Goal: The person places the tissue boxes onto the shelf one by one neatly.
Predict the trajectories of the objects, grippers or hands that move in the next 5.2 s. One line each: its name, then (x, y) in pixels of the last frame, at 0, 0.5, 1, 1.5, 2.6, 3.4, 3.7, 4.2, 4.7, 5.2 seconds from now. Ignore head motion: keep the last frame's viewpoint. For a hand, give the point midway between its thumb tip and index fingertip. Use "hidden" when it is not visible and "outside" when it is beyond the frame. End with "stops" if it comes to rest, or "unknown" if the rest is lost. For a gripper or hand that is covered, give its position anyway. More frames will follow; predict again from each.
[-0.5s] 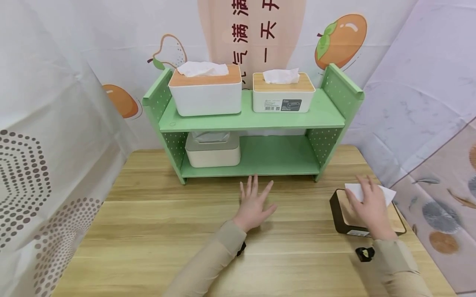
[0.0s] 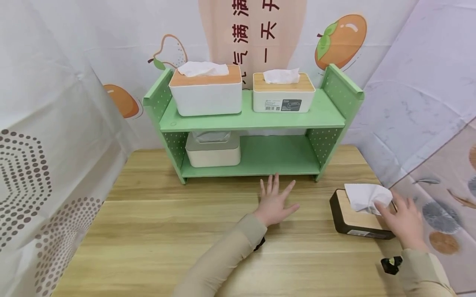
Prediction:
black tissue box with wooden lid: (366, 214) (365, 214) (356, 213) (336, 211) (321, 210) (321, 211) (319, 211) (312, 203) (300, 189) (287, 178)
right hand: (388, 199) (388, 205) (376, 204) (354, 201) (340, 202) (339, 213) (336, 212) (329, 205) (317, 191) (302, 179)

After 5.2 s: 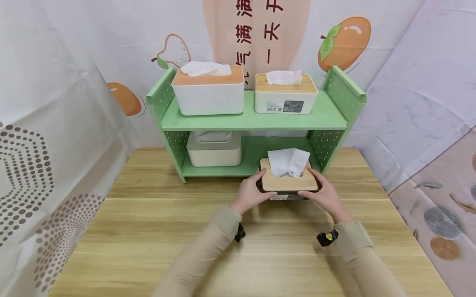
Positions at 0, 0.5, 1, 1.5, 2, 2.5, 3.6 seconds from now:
black tissue box with wooden lid: (288, 179) (283, 174) (280, 168) (279, 165) (279, 164) (280, 163) (281, 152)
left hand: (271, 182) (265, 176) (263, 169) (263, 166) (261, 166) (270, 191) (275, 178)
right hand: (303, 180) (297, 175) (295, 167) (294, 164) (296, 166) (292, 189) (284, 179)

